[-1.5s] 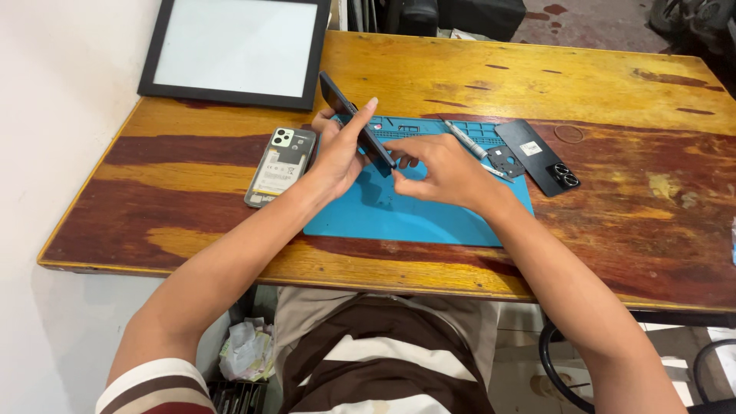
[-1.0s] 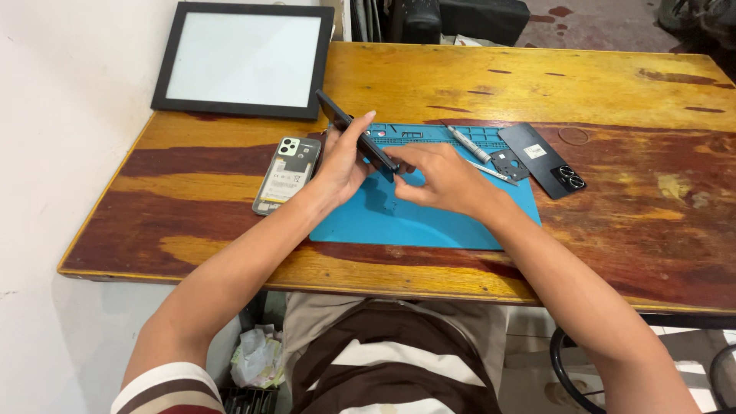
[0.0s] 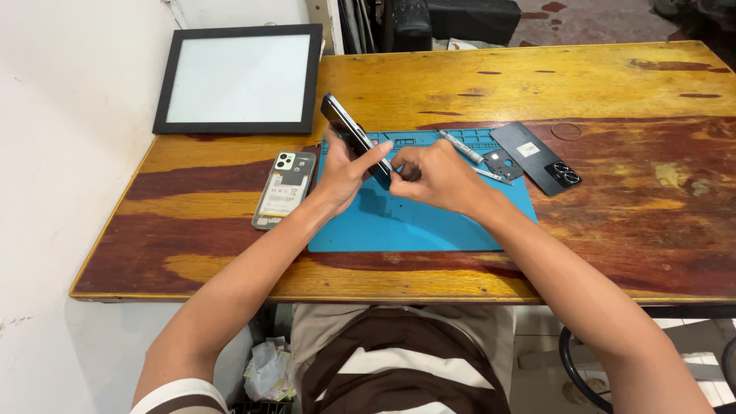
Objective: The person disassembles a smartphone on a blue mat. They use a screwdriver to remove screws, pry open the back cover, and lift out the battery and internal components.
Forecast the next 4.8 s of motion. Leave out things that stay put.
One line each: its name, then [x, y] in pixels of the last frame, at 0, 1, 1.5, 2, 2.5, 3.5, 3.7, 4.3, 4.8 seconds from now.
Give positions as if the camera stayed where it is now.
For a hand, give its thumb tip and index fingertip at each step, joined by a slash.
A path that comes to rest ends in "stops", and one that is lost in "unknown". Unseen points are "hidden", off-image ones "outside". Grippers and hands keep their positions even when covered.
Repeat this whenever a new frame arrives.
smartphone body with screen and battery: [359, 140] [374, 141] [378, 145] [382, 148] [388, 153] [349, 148] [335, 142] [320, 137] [354, 149]
black phone midframe: [362, 138] [385, 143] [389, 146] [394, 150] [403, 152] [398, 121] [435, 101] [453, 128] [437, 138]
left hand: [387, 147]/[355, 117] [396, 168]/[363, 109] [399, 180]/[367, 110] [408, 182]/[371, 110] [411, 188]/[379, 114] [342, 141]/[359, 114] [330, 129]/[345, 107] [318, 125]/[325, 105] [349, 144]/[385, 113]
right hand: [394, 182]/[394, 170] [399, 165]/[394, 149] [397, 157]/[391, 126] [398, 147]/[392, 105] [411, 123]/[411, 110] [422, 118]/[421, 110] [459, 93]/[458, 89] [470, 105]/[467, 106] [444, 121]/[443, 127]

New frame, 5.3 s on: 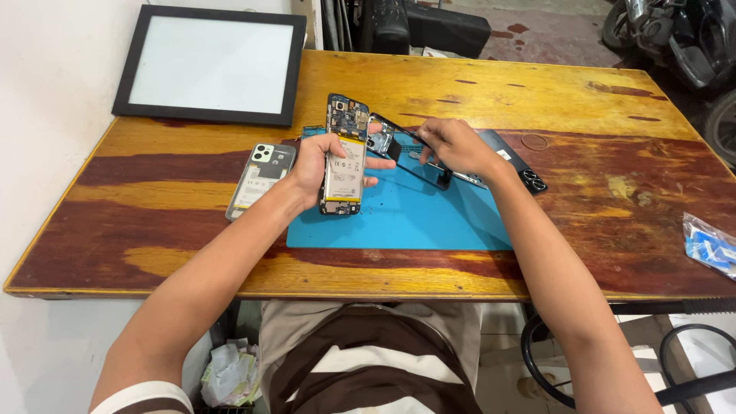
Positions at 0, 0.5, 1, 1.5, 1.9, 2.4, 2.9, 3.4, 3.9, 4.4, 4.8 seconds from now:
smartphone body with screen and battery: [345, 154] [342, 152] [349, 159] [342, 156] [337, 152] [331, 148] [326, 145] [325, 144] [319, 137] [309, 132] [306, 134]
black phone midframe: [409, 151] [406, 150] [411, 158] [404, 153] [470, 133] [505, 161] [508, 160] [513, 164] [530, 172] stops
left hand: [341, 149]/[381, 126] [339, 146]/[377, 123] [347, 154]/[386, 130] [338, 149]/[378, 123] [333, 144]/[368, 114] [328, 138]/[354, 110] [323, 136]/[347, 108] [323, 134]/[346, 109] [318, 130]/[332, 101] [307, 125]/[328, 94] [312, 123]/[323, 98]
right hand: [420, 131]/[419, 143] [415, 134]/[413, 127] [410, 135]/[410, 131] [393, 182]/[403, 133] [454, 149]/[479, 117] [491, 168]/[510, 149] [487, 159]/[515, 131] [485, 144]/[487, 133] [448, 144]/[448, 137] [434, 172]/[434, 158] [407, 192]/[405, 186]

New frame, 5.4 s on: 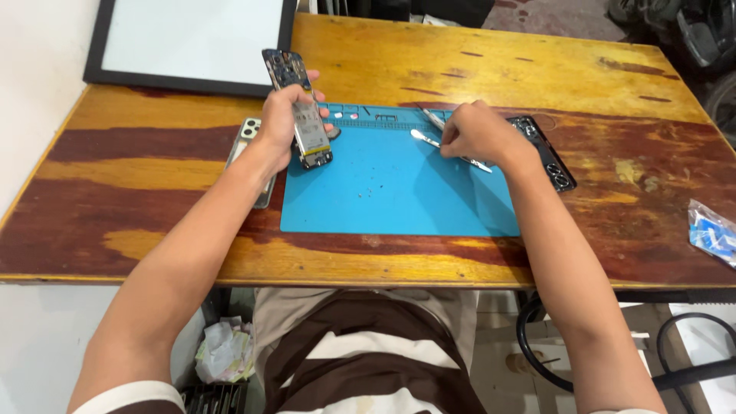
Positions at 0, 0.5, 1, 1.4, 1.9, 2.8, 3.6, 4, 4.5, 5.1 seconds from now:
flat metal pry tool: [451, 149] [366, 191] [349, 194] [374, 169] [365, 181] [373, 172] [356, 167] [349, 189] [356, 166] [392, 187]
right hand: [449, 152]/[445, 144] [392, 196]/[381, 189] [379, 197]/[370, 190] [391, 174]/[385, 166] [387, 184]/[380, 175] [391, 171]/[386, 163] [381, 168]/[375, 158] [384, 191]/[378, 182] [385, 169]/[382, 160] [435, 198]/[420, 183]

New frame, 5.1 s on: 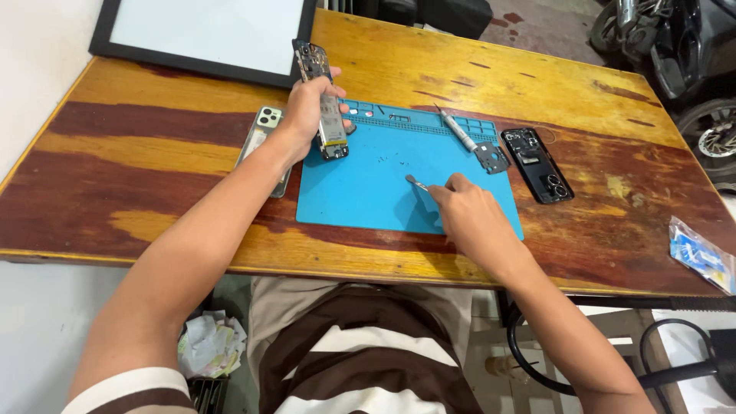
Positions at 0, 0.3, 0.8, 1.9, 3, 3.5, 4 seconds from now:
smartphone body with screen and battery: [322, 101] [323, 101] [323, 103] [321, 108] [317, 117] [314, 116] [311, 113]
flat metal pry tool: [425, 189] [420, 164] [444, 162] [392, 124] [373, 150] [398, 128] [409, 160]
left hand: [331, 87]/[337, 69] [331, 89]/[337, 70] [332, 88]/[340, 72] [329, 93]/[336, 77] [322, 95]/[331, 92] [317, 93]/[330, 90] [315, 92]/[328, 89]
right hand: [446, 205]/[432, 189] [437, 171]/[426, 165] [454, 168]/[446, 157] [385, 133]/[386, 130] [377, 161]/[378, 158] [400, 142]/[398, 137] [407, 174]/[404, 168]

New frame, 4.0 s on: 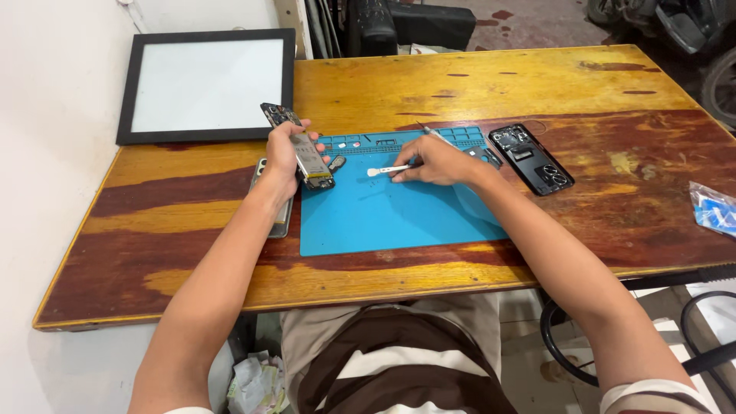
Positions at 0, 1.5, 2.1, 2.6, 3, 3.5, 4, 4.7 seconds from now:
flat metal pry tool: [396, 169] [374, 174] [376, 179] [381, 153] [384, 144] [378, 151] [374, 160] [383, 155]
right hand: [395, 182]/[393, 177] [370, 193]/[366, 177] [389, 182]/[382, 176] [389, 158]/[387, 152] [391, 152]/[388, 147] [381, 157]/[381, 153] [369, 173]/[379, 165] [383, 175]/[396, 166]

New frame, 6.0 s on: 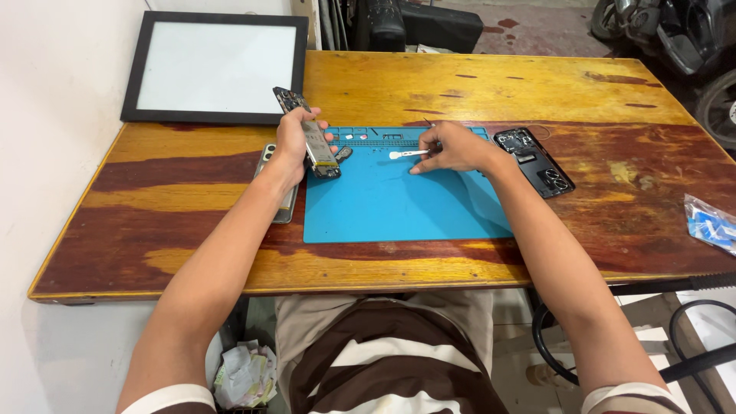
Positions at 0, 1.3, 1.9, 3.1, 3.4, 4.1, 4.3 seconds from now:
flat metal pry tool: [416, 153] [385, 139] [394, 129] [403, 135] [400, 135] [422, 149] [419, 153]
right hand: [415, 175]/[436, 163] [374, 154]/[391, 142] [389, 136]/[401, 138] [400, 148]/[403, 141] [391, 157]/[405, 147] [435, 153]/[417, 144] [431, 156]/[413, 148]

